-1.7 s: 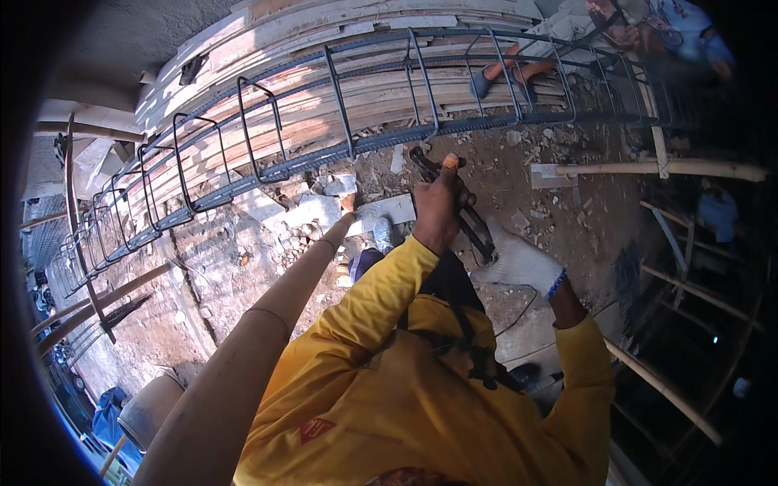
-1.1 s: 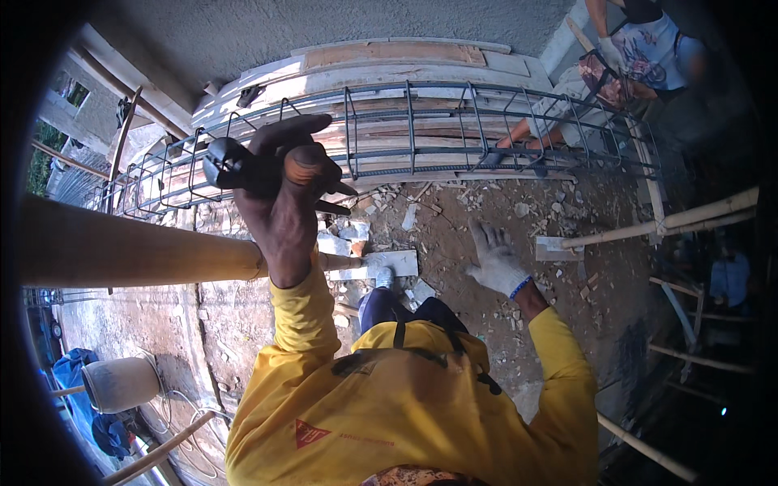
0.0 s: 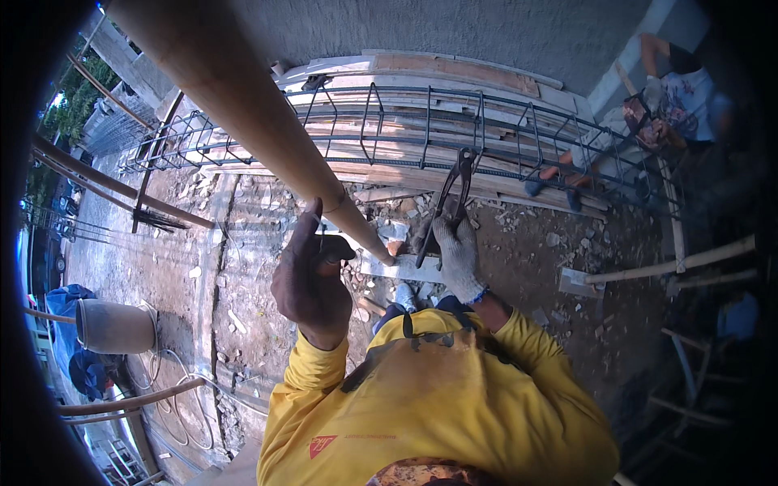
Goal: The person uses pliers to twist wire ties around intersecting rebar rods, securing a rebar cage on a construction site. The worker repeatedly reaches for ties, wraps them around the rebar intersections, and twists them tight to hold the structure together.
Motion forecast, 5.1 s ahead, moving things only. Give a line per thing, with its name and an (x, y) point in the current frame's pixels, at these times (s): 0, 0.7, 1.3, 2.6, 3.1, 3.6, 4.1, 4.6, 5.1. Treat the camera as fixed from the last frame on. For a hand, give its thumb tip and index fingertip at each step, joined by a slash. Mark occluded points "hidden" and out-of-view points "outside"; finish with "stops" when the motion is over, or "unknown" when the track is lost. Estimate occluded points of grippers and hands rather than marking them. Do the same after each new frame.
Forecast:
dark steel pincer pliers: (449, 202) (440, 164) (477, 153) (503, 151) stops
thin tie wire: (323, 237) hidden hidden hidden (421, 140) (418, 148) (425, 157) stops
left hand: (313, 241)/(310, 214) (386, 266)/(394, 261) (402, 213)/(405, 214) (416, 160)/(419, 157) (422, 146)/(418, 152) (421, 148)/(420, 152) (422, 149)/(418, 153) (422, 142)/(419, 154) (421, 143)/(423, 149)
right hand: (437, 215)/(433, 211) (432, 169)/(431, 176) (465, 161)/(466, 155) (417, 122)/(422, 117) (417, 114)/(420, 112) (420, 139)/(417, 131) (441, 163)/(429, 150) (447, 169)/(435, 157) (428, 151)/(431, 146)

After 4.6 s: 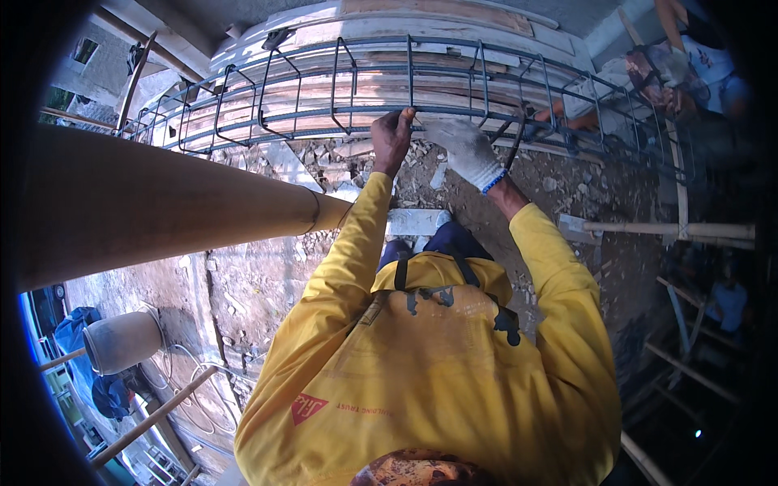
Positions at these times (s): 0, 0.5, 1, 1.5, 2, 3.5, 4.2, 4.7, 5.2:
dark steel pincer pliers: (518, 136) (518, 136) (518, 136) (518, 136) (518, 136) (518, 136) (518, 136) (539, 118) (513, 166)
thin tie wire: (415, 124) (414, 116) (415, 114) (412, 117) (406, 114) (419, 131) (400, 126) (378, 167) (393, 155)
left hand: (410, 107)/(407, 120) (409, 107)/(411, 113) (408, 107)/(406, 119) (409, 108)/(406, 121) (399, 110)/(399, 117) (433, 146)/(434, 139) (377, 175)/(387, 157) (353, 257)/(359, 239) (321, 262)/(323, 255)
right hand: (445, 139)/(428, 125) (417, 114)/(420, 106) (417, 97)/(417, 94) (417, 110)/(425, 103) (414, 114)/(412, 119) (428, 161)/(429, 155) (497, 90)/(508, 91) (525, 128)/(529, 127) (527, 165)/(526, 149)

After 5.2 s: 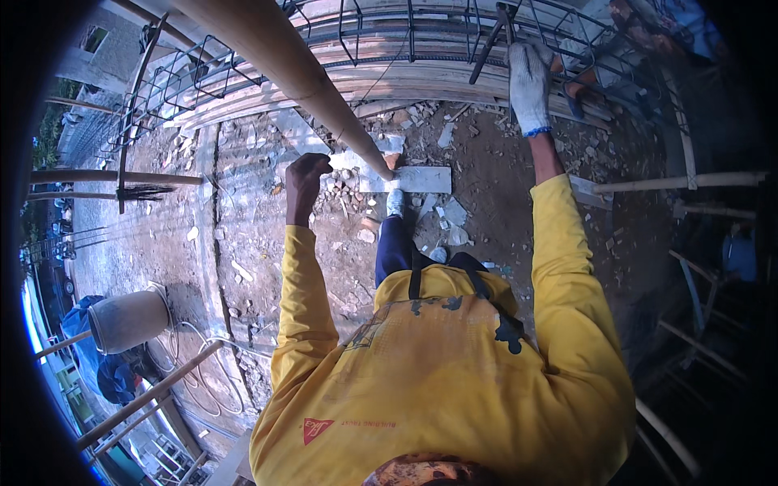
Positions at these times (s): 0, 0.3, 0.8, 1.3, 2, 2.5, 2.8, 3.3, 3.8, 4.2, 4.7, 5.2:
dark steel pincer pliers: (497, 39) (476, 41) (486, 20) (418, 55) (442, 27) (439, 27) (435, 35) (414, 30) (410, 31) (407, 31) (431, 40) (426, 14)
thin tie wire: (389, 67) (389, 67) (389, 67) (389, 67) (400, 51) (399, 50) hidden hidden hidden hidden (392, 59) (388, 31)
left hand: (325, 160)/(327, 157) (270, 101)/(282, 97) (408, 8)/(404, 20) (417, 17)/(410, 33) (416, 14)/(409, 30) (417, 15)/(409, 31) (416, 17)/(411, 31) (419, 15)/(414, 29) (424, 20)/(420, 33) (433, 27)/(427, 37) (427, 25)/(420, 41) (426, 27)/(421, 42)
right hand: (514, 50)/(513, 43) (475, 70)/(489, 48) (490, 38)/(470, 49) (408, 82)/(418, 78) (447, 58)/(449, 48) (429, 50)/(440, 45) (417, 54)/(434, 44) (414, 61)/(422, 47) (419, 58)/(429, 51) (409, 54)/(435, 56) (449, 48)/(457, 35) outside

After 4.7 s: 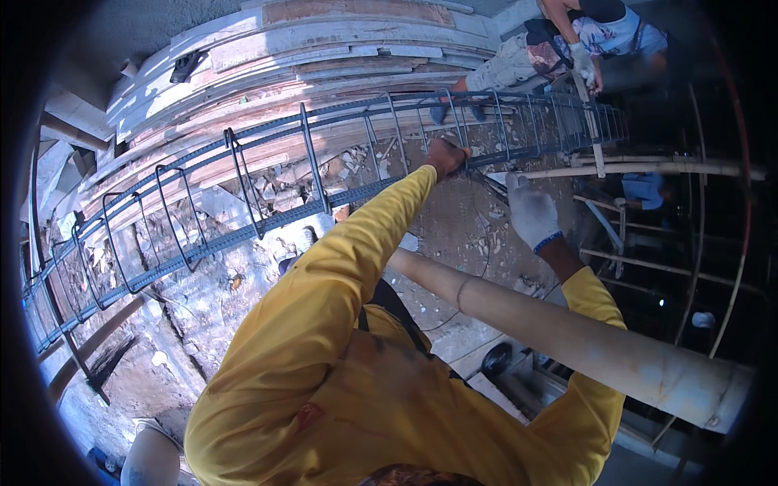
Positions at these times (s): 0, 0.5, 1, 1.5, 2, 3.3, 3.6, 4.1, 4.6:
dark steel pincer pliers: (489, 182) (496, 165) (489, 190) (488, 187) (496, 173) (506, 205) (496, 202) (495, 213) (483, 230)
thin tie wire: (484, 225) (507, 221) (544, 226) (542, 233) (560, 223) hidden hidden hidden hidden
left hand: (470, 151)/(458, 163) (467, 151)/(458, 163) (467, 150)/(458, 165) (469, 150)/(457, 162) (468, 150)/(457, 162) (498, 201)/(504, 191) (501, 206)/(514, 193) (488, 213)/(493, 207) (485, 228)/(496, 222)
right hand: (514, 203)/(520, 190) (529, 162)/(522, 155) (511, 208)/(510, 200) (518, 204)/(519, 196) (533, 164)/(526, 156) (523, 211)/(531, 195) (502, 225)/(507, 224) (490, 230)/(495, 229) (483, 252)/(483, 252)

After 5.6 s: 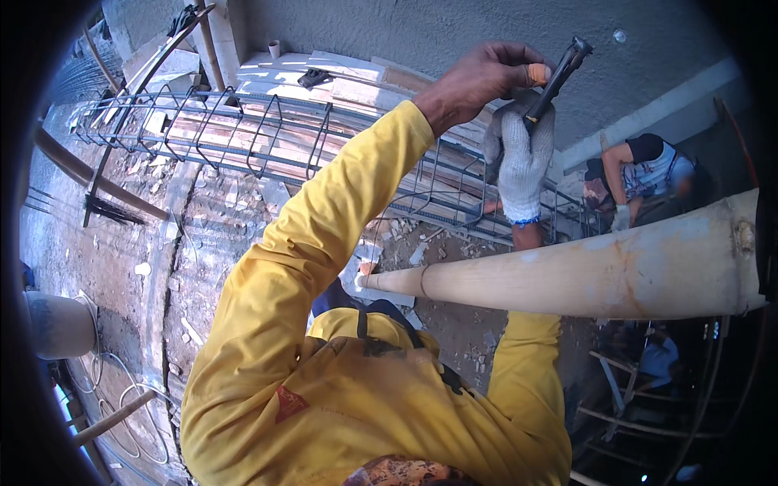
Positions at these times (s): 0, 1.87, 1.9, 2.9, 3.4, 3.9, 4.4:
dark steel pincer pliers: (553, 85) (485, 227) (485, 227) (485, 227) (485, 227) (485, 227) hidden
left hand: (544, 75)/(551, 72) (370, 207)/(371, 206) (375, 206)/(376, 204) (425, 205)/(423, 200) (426, 203)/(421, 204) stops
right hand: (508, 110)/(517, 104) (464, 202)/(470, 196) (452, 201)/(454, 195) (435, 182)/(436, 185) (437, 209)/(433, 202) (442, 220)/(432, 211) (434, 205)/(438, 197)

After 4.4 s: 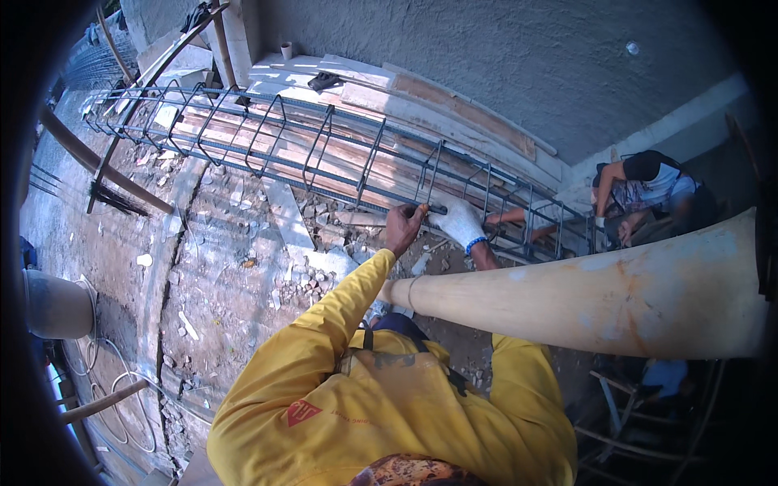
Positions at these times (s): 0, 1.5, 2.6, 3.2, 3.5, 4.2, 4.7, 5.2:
thin tie wire: (425, 214) (422, 221) (416, 218) (426, 214) (429, 209) (414, 204) (402, 200) hidden
left hand: (427, 207)/(421, 215) (418, 214)/(416, 220) (411, 218)/(410, 214) (424, 217)/(421, 214) (420, 214)/(420, 211) (436, 227)/(435, 219) (385, 206)/(393, 192) (260, 304)/(261, 307)
right hand: (432, 215)/(437, 207) (430, 211)/(427, 217) (434, 211)/(430, 222) (433, 200)/(435, 206) (437, 212)/(439, 217) (414, 228)/(419, 225) (483, 225)/(483, 220) (534, 320)/(538, 306)

